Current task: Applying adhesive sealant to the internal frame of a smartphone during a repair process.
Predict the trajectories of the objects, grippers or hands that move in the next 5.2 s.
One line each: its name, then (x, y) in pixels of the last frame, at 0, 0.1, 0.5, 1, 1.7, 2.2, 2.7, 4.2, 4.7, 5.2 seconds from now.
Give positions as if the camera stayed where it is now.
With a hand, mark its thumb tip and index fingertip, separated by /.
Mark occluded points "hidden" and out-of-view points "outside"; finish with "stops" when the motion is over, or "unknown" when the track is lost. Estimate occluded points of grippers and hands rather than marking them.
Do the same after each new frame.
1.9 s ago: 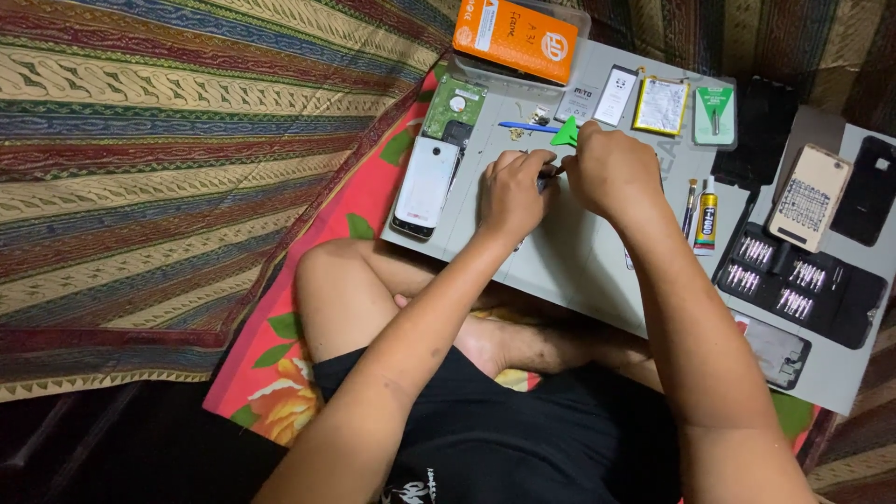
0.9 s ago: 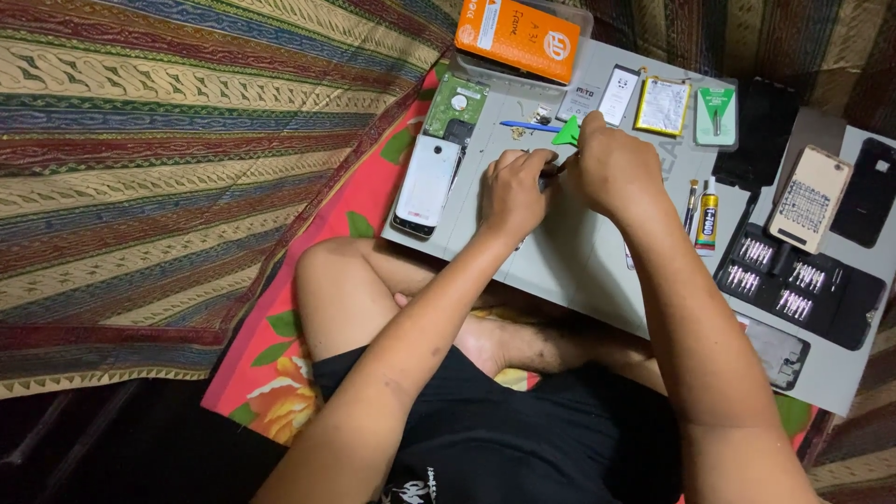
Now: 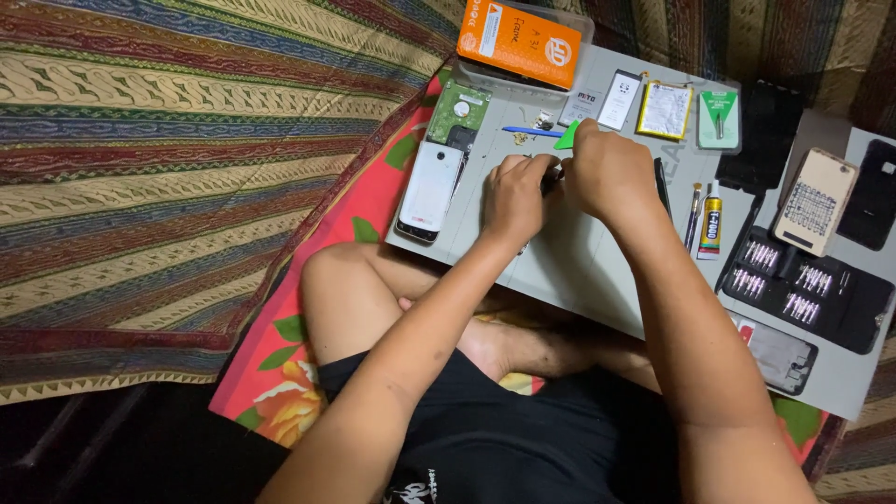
gold precision screwdriver: (560, 172) (560, 172) (559, 173) (572, 169) (593, 219) (592, 219) (589, 219) stops
left hand: (544, 174)/(556, 161) (543, 175)/(556, 161) (544, 176)/(557, 161) (550, 189)/(555, 164) (557, 180)/(564, 173) (532, 187)/(538, 184) (540, 180)/(542, 179) (536, 190)/(545, 182) (535, 190)/(546, 180) (529, 193)/(536, 174)
right hand: (586, 158)/(590, 154) (588, 158)/(591, 154) (585, 158)/(588, 157) (581, 161)/(594, 155) (579, 211)/(584, 200) (582, 205)/(585, 201) (579, 208)/(583, 204) stops

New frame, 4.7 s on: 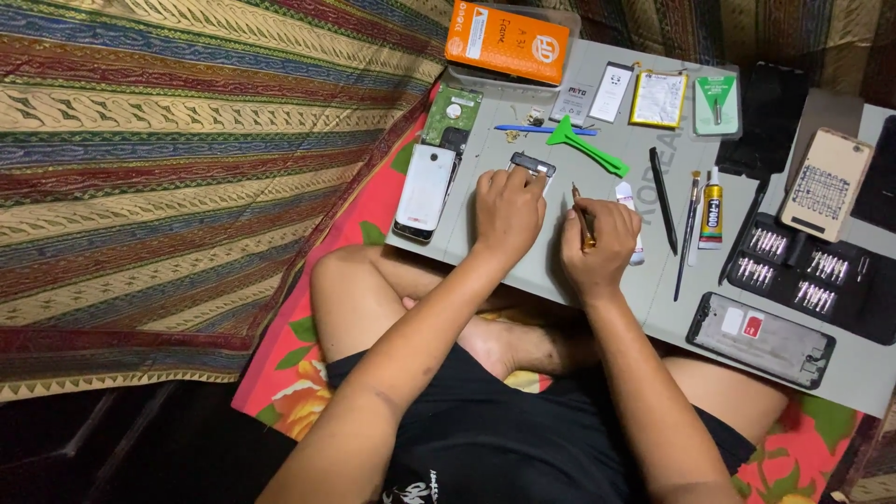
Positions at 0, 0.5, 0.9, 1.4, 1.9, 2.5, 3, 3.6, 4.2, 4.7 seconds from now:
gold precision screwdriver: (582, 218) (583, 220) (554, 217) (555, 216) (557, 222) (567, 221) (591, 220) (594, 189) (592, 187) (587, 191)
silver smartphone frame: (525, 186) (525, 186) (525, 194) (524, 195) (525, 199) stops
left hand: (534, 190)/(544, 179) (529, 192)/(535, 173) (530, 193)/(529, 171) (531, 193)/(531, 170) (535, 191)/(544, 182) (529, 182)/(534, 174) (530, 175)/(527, 157) (532, 173)/(532, 156) stops
right hand: (572, 209)/(575, 205) (572, 208)/(574, 205) (544, 210)/(544, 197) (544, 211)/(549, 194) (542, 219)/(545, 203) (555, 218)/(554, 202) (570, 211)/(582, 203) (576, 180)/(576, 179) stops

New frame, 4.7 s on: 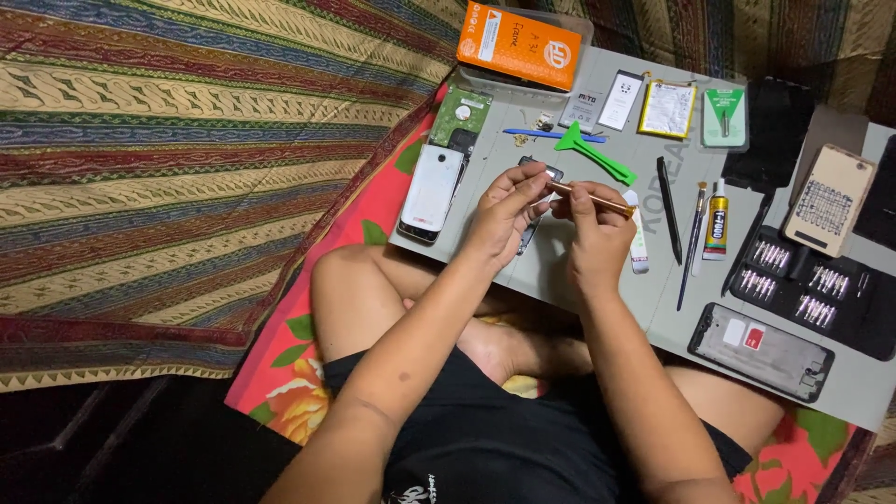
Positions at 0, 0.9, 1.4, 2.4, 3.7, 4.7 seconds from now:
gold precision screwdriver: (592, 199) (587, 200) (584, 200) (592, 181) (559, 140) (546, 135)
left hand: (537, 180)/(540, 168) (535, 182)/(535, 168) (535, 182)/(536, 170) (535, 185)/(540, 171) (536, 222)/(523, 191) (531, 196)/(518, 150)
right hand: (579, 188)/(578, 188) (576, 191)/(573, 188) (570, 193)/(569, 186) (581, 173)/(571, 171) (540, 145)/(542, 151) (534, 154)/(538, 146)

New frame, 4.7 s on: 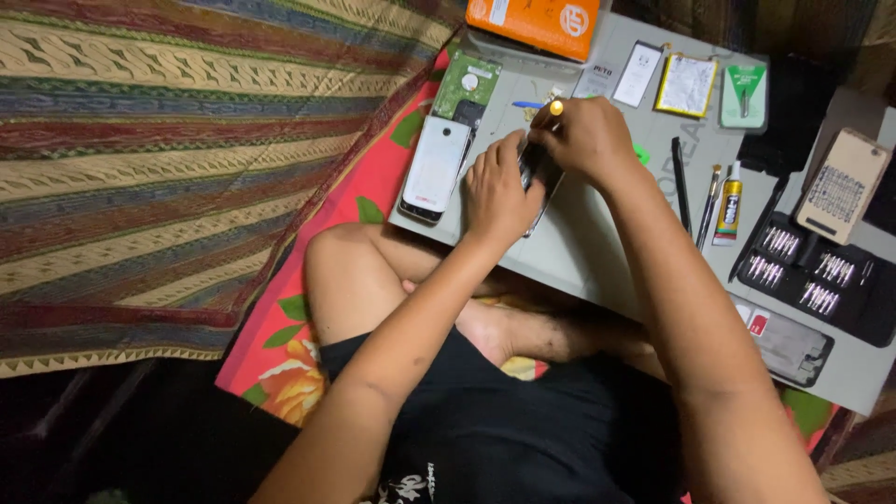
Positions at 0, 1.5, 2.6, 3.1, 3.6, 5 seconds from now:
gold precision screwdriver: (552, 118) (534, 140) hidden hidden (595, 154) (569, 139)
left hand: (535, 181)/(522, 132) (549, 162)/(527, 112) (556, 162)/(519, 107) (548, 161)/(518, 107) (546, 158)/(538, 146) (546, 173)/(540, 147)
right hand: (539, 137)/(542, 129) (550, 116)/(562, 118) (535, 124)/(570, 124) (538, 125)/(566, 125) (589, 175)/(582, 161) outside

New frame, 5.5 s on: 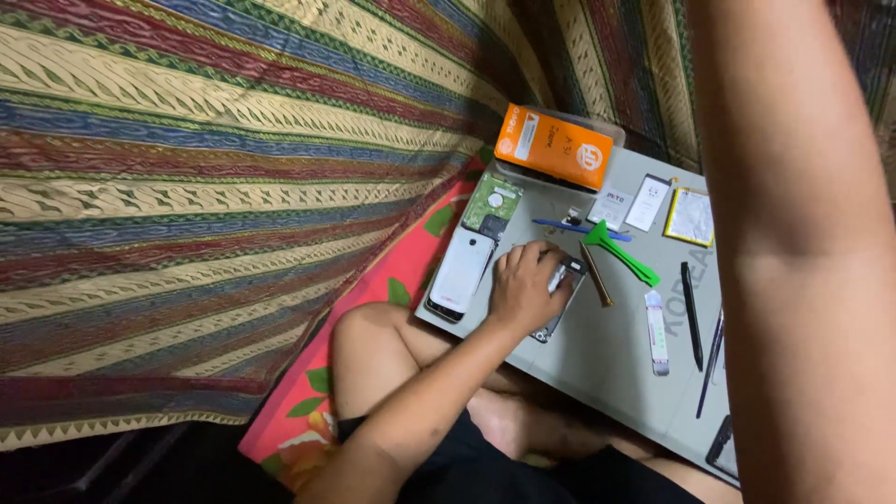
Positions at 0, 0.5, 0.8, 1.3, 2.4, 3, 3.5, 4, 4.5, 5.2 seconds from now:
gold precision screwdriver: (595, 274) (595, 274) (596, 275) (596, 274) (611, 282) hidden hidden hidden hidden hidden
silver smartphone frame: (557, 295) (553, 295) (555, 298) (553, 299) (553, 292) (564, 277) (560, 281) (503, 261) (494, 264) (486, 259)
left hand: (570, 279)/(565, 257) (562, 279)/(559, 257) (563, 281)/(561, 258) (556, 267)/(560, 254) (545, 328)/(531, 272) (547, 305)/(541, 261) (541, 307)/(539, 269) (512, 307)/(495, 253) (486, 307)/(494, 261) (454, 284)/(496, 254)
right hand: (620, 34)/outside (605, 253)/(618, 233) (594, 294)/(598, 276) (594, 289)/(604, 282) (611, 291)/(603, 295) (608, 289)/(603, 289) (594, 251)/(591, 245) (590, 218)/(596, 220) (588, 171)/(579, 160) (619, 260)/(631, 253)

